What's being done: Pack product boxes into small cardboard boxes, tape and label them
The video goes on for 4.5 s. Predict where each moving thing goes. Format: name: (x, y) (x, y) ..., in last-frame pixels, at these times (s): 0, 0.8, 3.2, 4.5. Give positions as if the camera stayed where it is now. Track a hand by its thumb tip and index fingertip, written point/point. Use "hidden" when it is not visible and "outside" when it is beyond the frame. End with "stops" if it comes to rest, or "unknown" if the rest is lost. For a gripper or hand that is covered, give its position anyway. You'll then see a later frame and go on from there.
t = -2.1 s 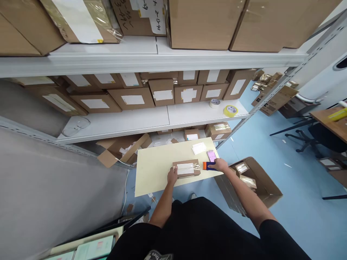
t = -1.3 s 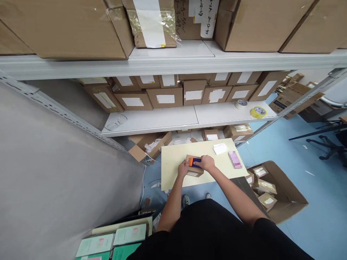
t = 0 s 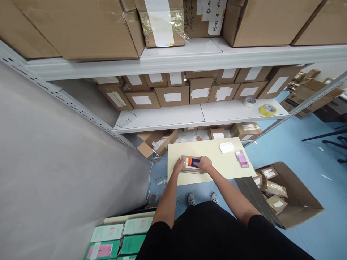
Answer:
small taped cardboard box: hidden (212, 168) (197, 163) (206, 157)
orange and blue tape dispenser: (194, 162) (241, 174) (229, 160) (229, 160)
right hand: (194, 164)/(199, 162) (242, 173)/(249, 174) (204, 159)/(205, 157) (227, 146)/(232, 145)

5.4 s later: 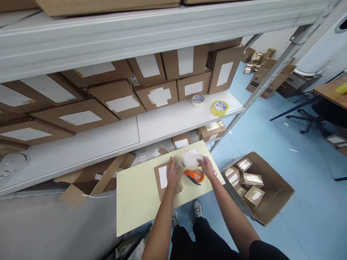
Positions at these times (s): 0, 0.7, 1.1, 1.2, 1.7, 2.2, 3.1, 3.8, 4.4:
strip of white labels: (192, 158) (204, 155) (198, 155) (197, 155) stops
single white label: hidden (191, 161) (195, 168) (194, 171) (165, 185) (172, 185) (181, 208) (181, 205) (183, 202)
left hand: (180, 167)/(176, 158) (191, 157)/(189, 157) (189, 160)/(188, 160) (186, 168)/(187, 168) (176, 192)/(173, 186) (182, 195)/(178, 187) (187, 205)/(190, 197) (187, 202)/(191, 196) (181, 197)/(185, 191)
right hand: (198, 159)/(198, 161) (215, 157)/(213, 156) (205, 170)/(203, 162) (199, 176)/(197, 164) (185, 191)/(183, 188) (193, 198)/(191, 197) (189, 205)/(186, 204) (188, 202)/(187, 202) (190, 202)/(190, 202)

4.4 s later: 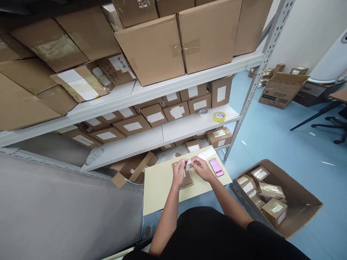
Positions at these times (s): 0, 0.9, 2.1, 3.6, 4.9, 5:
single white label: (188, 165) (149, 161) (134, 175) (184, 174) hidden hidden
left hand: (186, 160)/(189, 161) (138, 164)/(141, 164) (139, 184)/(141, 182) (183, 178)/(181, 177) (168, 178)/(166, 171) (174, 174)/(173, 166)
right hand: (191, 163)/(191, 165) (171, 159)/(176, 161) (138, 179)/(141, 182) (190, 179)/(194, 176) (172, 179)/(175, 174) (179, 176)/(183, 170)

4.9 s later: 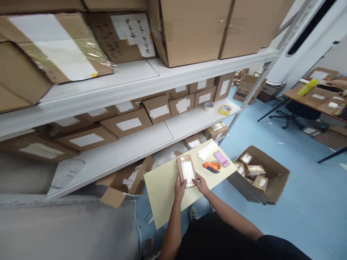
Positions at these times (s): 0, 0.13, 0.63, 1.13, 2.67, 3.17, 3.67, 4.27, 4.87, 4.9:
small taped cardboard box: (187, 170) (194, 165) (237, 168) (263, 170) (250, 176) stops
orange and blue tape dispenser: (212, 167) (212, 167) (212, 167) (212, 167) (212, 166) (211, 167) (209, 165) (203, 161) (199, 163) (199, 162)
left hand: (187, 179)/(179, 171) (194, 173)/(187, 164) (252, 165)/(247, 157) (289, 160)/(282, 153) (198, 169)/(195, 165) (208, 187)/(206, 187) (209, 180)/(206, 179) (197, 162)/(198, 159) (196, 168)/(195, 168) (196, 166)/(194, 167)
right hand: (192, 179)/(191, 172) (202, 173)/(201, 166) (259, 171)/(257, 168) (309, 175)/(311, 174) (216, 159)/(214, 154) (215, 172)/(213, 169) unknown

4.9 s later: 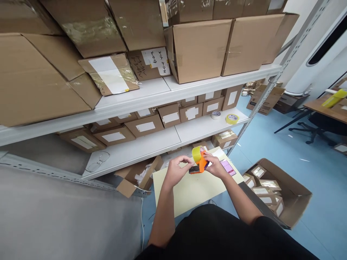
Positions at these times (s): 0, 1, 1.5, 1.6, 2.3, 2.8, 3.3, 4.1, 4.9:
orange and blue tape dispenser: (199, 162) (213, 148) (209, 142) (207, 136) (198, 127) (204, 126) stops
left hand: (194, 162)/(193, 163) (215, 143)/(217, 145) (212, 137)/(207, 128) (210, 138)/(198, 126) (203, 152)/(199, 146) (183, 189)/(176, 182) outside outside outside
right hand: (200, 166)/(202, 165) (219, 154)/(217, 149) (218, 145)/(215, 137) (215, 140)/(213, 133) (204, 128)/(200, 121) (181, 162)/(174, 154) outside outside outside

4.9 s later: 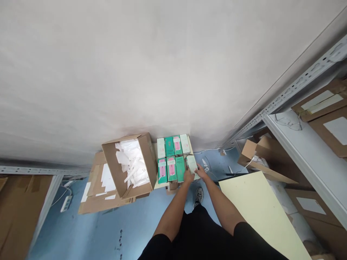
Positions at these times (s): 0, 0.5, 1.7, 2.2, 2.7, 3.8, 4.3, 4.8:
pale green product box: (191, 164) (198, 166) (272, 222) (266, 218) (273, 212) (276, 219) (276, 220) (279, 226)
translucent bottle with pale cap: hidden hidden hidden hidden hidden (283, 224) (314, 246) outside
left hand: (198, 175)/(193, 167) (198, 177)/(196, 166) (263, 229)/(268, 218) (257, 224)/(261, 220) (273, 217)/(270, 211) (273, 226)/(279, 218) (274, 228)/(279, 218) (276, 231)/(288, 216)
right hand: (194, 170)/(193, 164) (199, 173)/(201, 164) (270, 231)/(273, 229) (261, 227)/(262, 223) (283, 226)/(285, 224) (276, 223)/(287, 228) (309, 244)/(327, 256) outside

